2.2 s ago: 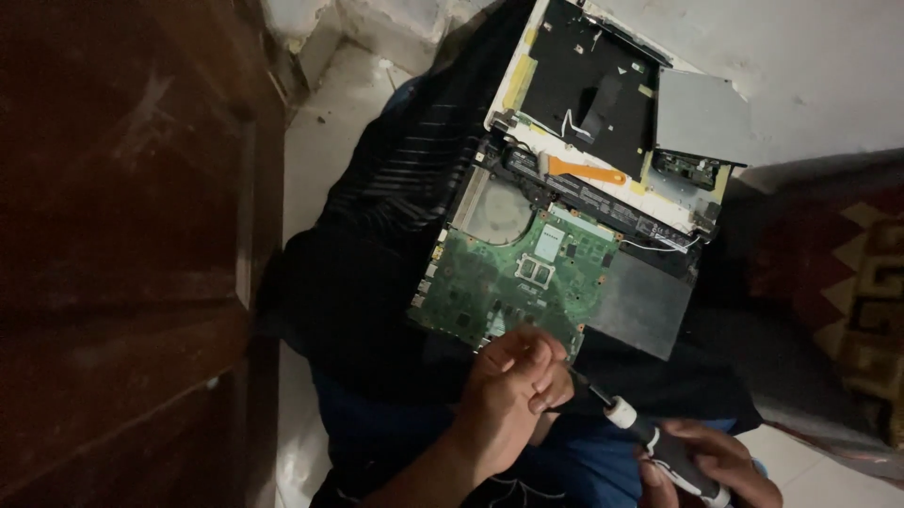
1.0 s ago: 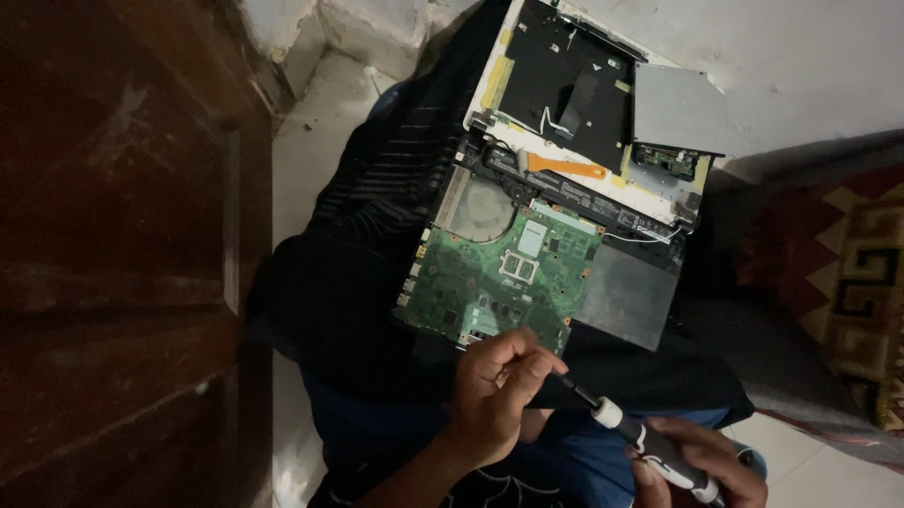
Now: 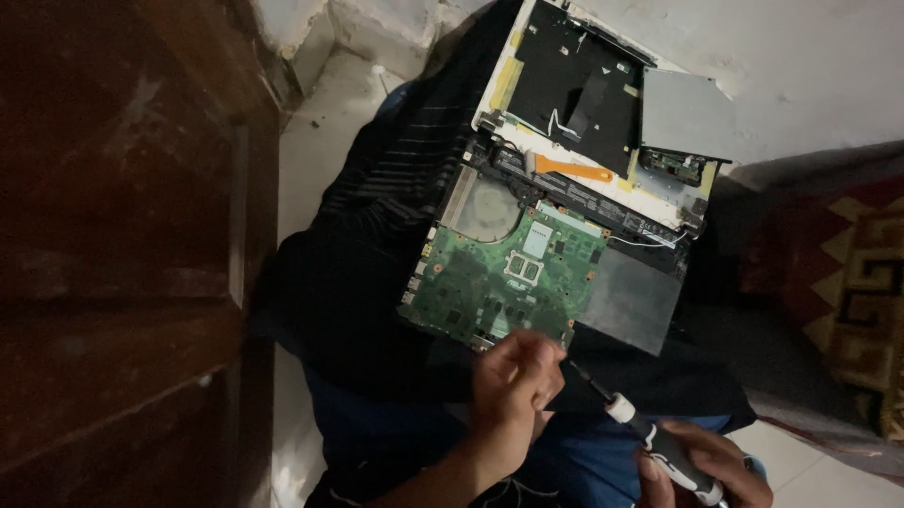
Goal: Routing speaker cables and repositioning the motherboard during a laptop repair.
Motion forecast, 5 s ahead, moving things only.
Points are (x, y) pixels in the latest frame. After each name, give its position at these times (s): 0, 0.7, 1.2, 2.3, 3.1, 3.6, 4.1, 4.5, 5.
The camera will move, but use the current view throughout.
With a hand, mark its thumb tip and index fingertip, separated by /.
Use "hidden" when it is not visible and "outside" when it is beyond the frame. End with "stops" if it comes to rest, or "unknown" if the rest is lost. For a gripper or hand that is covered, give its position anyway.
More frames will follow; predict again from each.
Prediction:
black and white screwdriver: (651, 437) (636, 443) (629, 437) (594, 436) (590, 429) (558, 420) (575, 429) (610, 447) (622, 448)
left hand: (548, 346)/(559, 364) (546, 343)/(562, 363) (549, 343)/(565, 359) (533, 348)/(550, 354) (530, 355)/(549, 369) (522, 347)/(536, 354) (515, 344)/(526, 357) (536, 347)/(550, 362) (549, 352)/(565, 364)
right hand: (647, 446)/(703, 454) (658, 495)/(667, 457) (662, 464)/(646, 435) (613, 474)/(614, 439) (608, 447)/(611, 445) (553, 445)/(579, 432) (574, 451)/(607, 448) (606, 462)/(651, 464) (611, 462)/(659, 468)

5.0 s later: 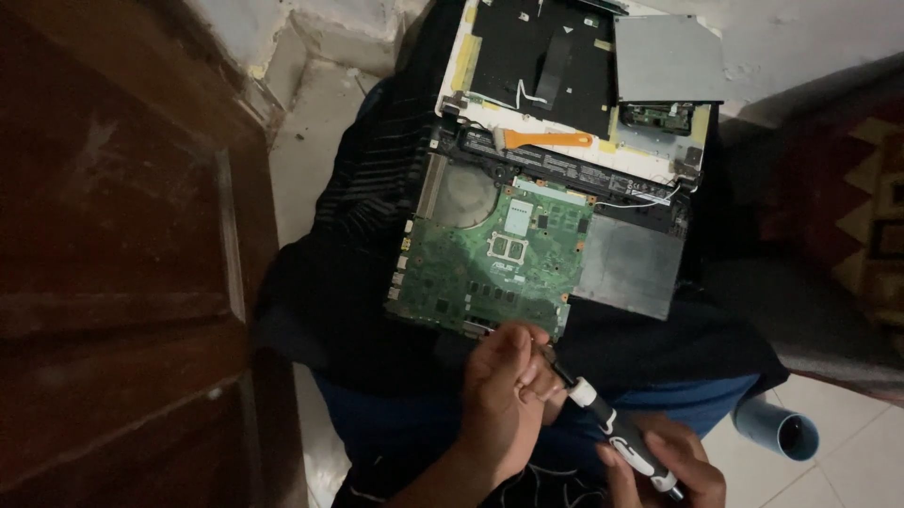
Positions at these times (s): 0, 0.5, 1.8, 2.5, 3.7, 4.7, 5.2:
black and white screwdriver: (612, 423) (608, 422) (614, 442) (620, 447) (627, 449) (638, 445) (634, 435)
left hand: (524, 333)/(544, 343) (523, 323)/(542, 337) (533, 336)/(541, 356) (540, 378)/(527, 381) (530, 372)/(532, 384) (546, 378)/(543, 382) (530, 361)/(541, 375)
right hand: (602, 438)/(650, 440) (596, 436)/(641, 442) (609, 460)/(652, 451) (629, 462)/(629, 451) (633, 471)/(646, 474) (641, 470)/(678, 443) (640, 459)/(676, 431)

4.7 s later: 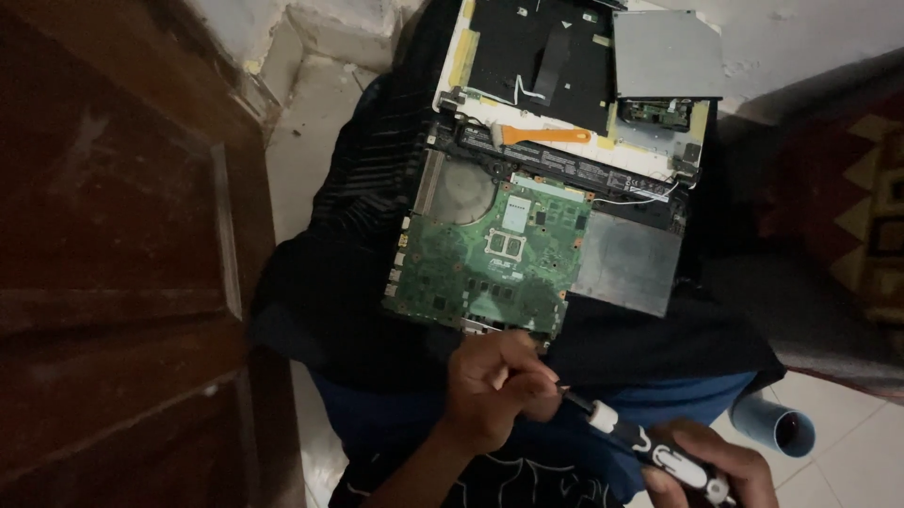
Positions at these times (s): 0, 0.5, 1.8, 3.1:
black and white screwdriver: (640, 442) (637, 431) (637, 433) (610, 204)
left hand: (550, 375)/(547, 378) (534, 358)/(545, 372) (548, 366)/(543, 383) (528, 204)/(510, 162)
right hand: (644, 466)/(681, 439) (643, 455)/(679, 427) (638, 459)/(674, 427) (622, 222)/(616, 195)

